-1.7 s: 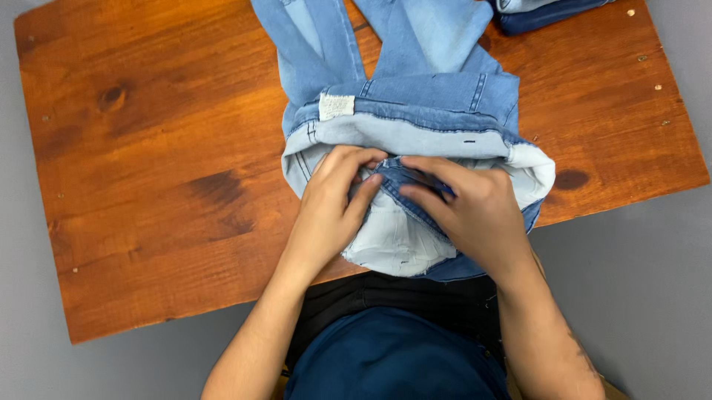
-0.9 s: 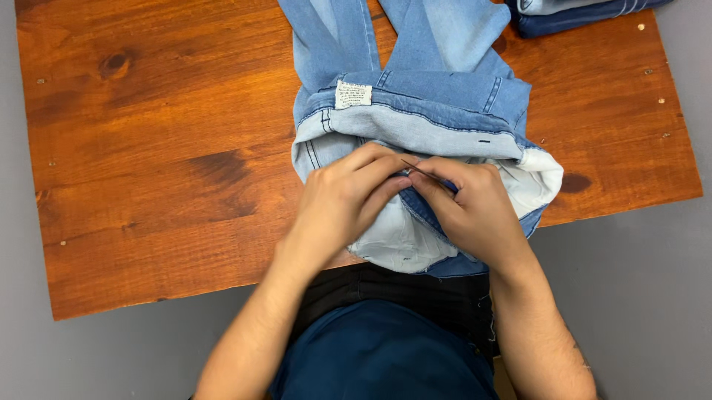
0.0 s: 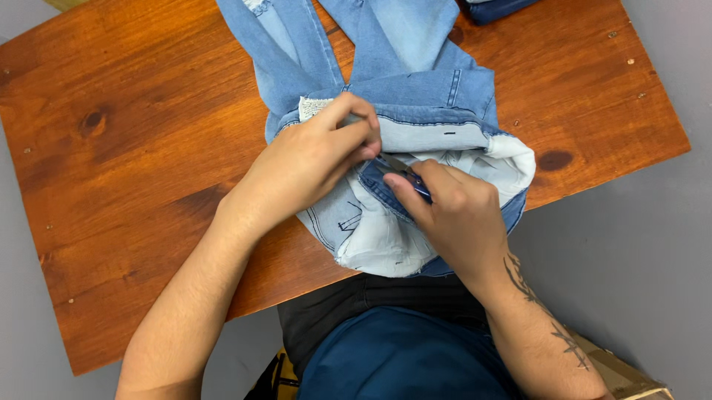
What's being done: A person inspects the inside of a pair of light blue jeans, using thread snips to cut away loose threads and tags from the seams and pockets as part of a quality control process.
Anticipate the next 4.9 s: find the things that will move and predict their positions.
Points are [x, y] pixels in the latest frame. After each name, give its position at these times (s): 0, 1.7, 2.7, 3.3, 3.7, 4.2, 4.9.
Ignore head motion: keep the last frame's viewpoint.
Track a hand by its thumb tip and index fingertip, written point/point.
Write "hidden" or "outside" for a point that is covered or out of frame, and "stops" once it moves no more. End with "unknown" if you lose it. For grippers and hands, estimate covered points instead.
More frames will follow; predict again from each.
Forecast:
blue-handled thread snips: [412, 179] hidden [390, 183] [418, 177] [417, 168] [424, 179] [418, 177]
left hand: [375, 151]/[362, 157] [573, 357]/[624, 340] [352, 164]/[361, 167] [376, 188]/[384, 180] [379, 191]/[372, 177] [382, 173]/[384, 179] [377, 171]/[389, 176]

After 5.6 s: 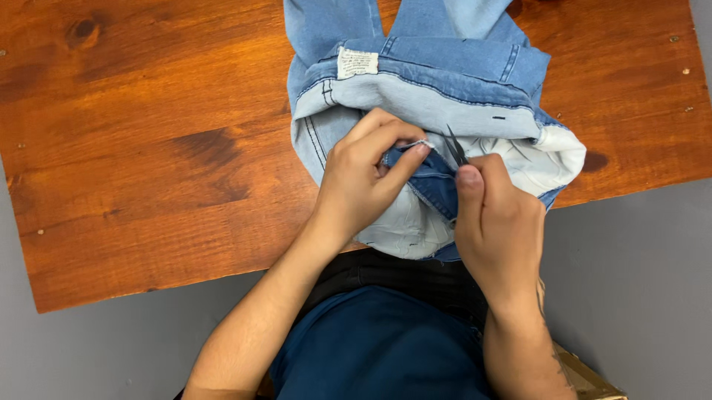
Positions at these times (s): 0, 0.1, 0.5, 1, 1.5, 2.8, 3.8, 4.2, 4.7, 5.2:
light blue jeans: [421, 94] [420, 97] [426, 94] [432, 93] [431, 94] [440, 86] [441, 85] [444, 86] [444, 83] [433, 83]
blue-handled thread snips: [459, 156] [461, 161] [442, 172] [435, 181] [418, 182] [590, 85] [596, 86] [600, 89] [601, 84] [594, 88]
left hand: [426, 153]/[430, 145] [426, 149]/[431, 140] [417, 145]/[424, 143] [400, 162]/[404, 160] [394, 175]/[397, 174] [473, 178]/[445, 188] [515, 276]/[511, 273] [504, 228]/[506, 214] [476, 160]/[449, 167] [456, 128]/[456, 130]
right hand: [471, 172]/[465, 189] [475, 179]/[463, 197] [441, 185]/[450, 195] [459, 181]/[440, 236] [437, 182]/[424, 234] [554, 82]/[573, 125] [539, 89]/[599, 127] [545, 96]/[604, 131] stops

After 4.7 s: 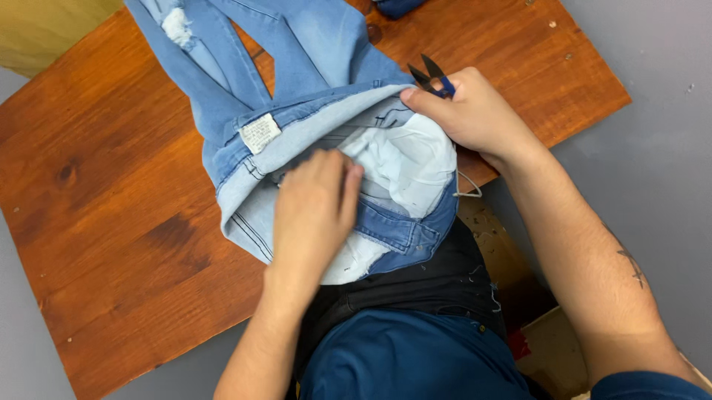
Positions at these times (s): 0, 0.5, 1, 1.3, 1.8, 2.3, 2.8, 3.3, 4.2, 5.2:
light blue jeans: [323, 122] [322, 123] [320, 122] [316, 127] [319, 127] [321, 122] [318, 127] [317, 136] [299, 144] [306, 147]
blue-handled thread snips: [436, 81] [435, 85] [436, 81] [436, 90] [437, 87] [437, 86] [444, 89] [345, 182] [350, 164] [349, 163]
left hand: [363, 177]/[347, 190] [355, 152]/[354, 154] [493, 319]/[535, 309] [428, 207]/[405, 180] [507, 296]/[525, 302] [433, 212]/[441, 212] [338, 217]/[344, 192] [308, 211]/[304, 206] [299, 203]/[304, 193] [320, 198]/[315, 177]
right hand: [405, 101]/[451, 116] [404, 102]/[453, 118] [403, 104]/[449, 122] [404, 107]/[451, 122] [405, 105]/[453, 119] [406, 104]/[455, 119] [408, 102]/[457, 121] [330, 202]/[322, 187] [324, 181]/[324, 189] [320, 174]/[315, 175]

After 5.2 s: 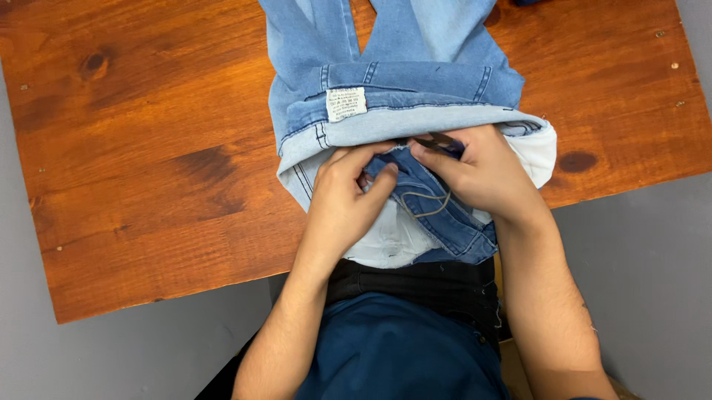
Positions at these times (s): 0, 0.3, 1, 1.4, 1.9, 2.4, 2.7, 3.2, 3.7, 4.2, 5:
light blue jeans: [400, 113] [398, 117] [398, 117] [403, 114] [406, 109] [422, 115] [422, 114] [411, 118] stops
blue-handled thread snips: [445, 144] [438, 154] [475, 183] [445, 257] [450, 259] [463, 289] [457, 291] [495, 238] [497, 240] [497, 240] [500, 245]
left hand: [396, 173]/[395, 148] [399, 153]/[400, 153] [396, 160]/[384, 172] [392, 199]/[424, 184] [403, 188]/[418, 198] [459, 218]/[451, 205] [475, 227]/[478, 225] [470, 222]/[449, 226] [467, 216]/[450, 223] [467, 216]/[456, 222] [461, 220]/[455, 223]
right hand: [408, 148]/[402, 147] [403, 163]/[399, 154] [454, 187]/[460, 191] [446, 253]/[444, 239] [442, 240]/[452, 239] [473, 253]/[469, 264] [473, 253]/[466, 265] [523, 238]/[486, 246] [524, 241]/[506, 288] [527, 237]/[503, 288] [492, 259]/[510, 252]

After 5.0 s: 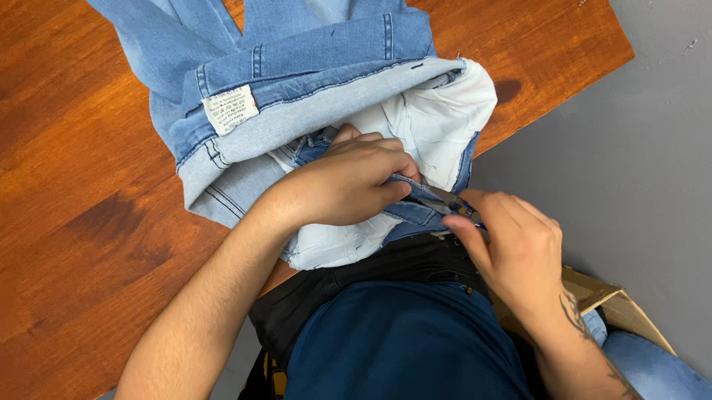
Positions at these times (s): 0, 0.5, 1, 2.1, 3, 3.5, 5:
light blue jeans: [319, 97] [319, 96] [319, 93] [317, 96] [192, 64] [191, 128] [198, 148]
blue-handled thread snips: [454, 203] [448, 194] [449, 194] [490, 55] outside [448, 34] [169, 187]
left hand: [407, 193]/[403, 196] [406, 190]/[402, 195] [406, 189]/[407, 193] [253, 208]/[206, 171] outside [100, 295]/[55, 228] [157, 296]/[156, 262]
right hand: [450, 220]/[465, 207] [446, 212]/[464, 197] [450, 206]/[462, 195] [443, 78]/[421, 84] outside [403, 63]/[435, 85] [148, 251]/[132, 219]

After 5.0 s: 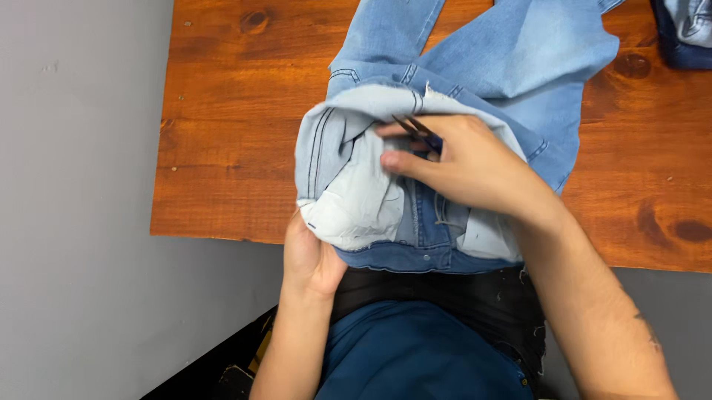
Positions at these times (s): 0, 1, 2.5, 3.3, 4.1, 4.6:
light blue jeans: [445, 122] [436, 121] [450, 114] [458, 109] [468, 105] [462, 104]
blue-handled thread snips: [423, 134] [447, 124] [540, 110] [584, 112] [451, 147] [437, 159]
left hand: [328, 199]/[342, 177] [266, 175]/[299, 156] [387, 209]/[353, 186] [383, 207]/[372, 179] [364, 158]/[374, 159] [410, 187]/[397, 153]
right hand: [385, 164]/[376, 139] [409, 163]/[435, 183] [511, 107]/[518, 146] [539, 107]/[540, 139] [412, 166]/[403, 120] [404, 158]/[421, 181]

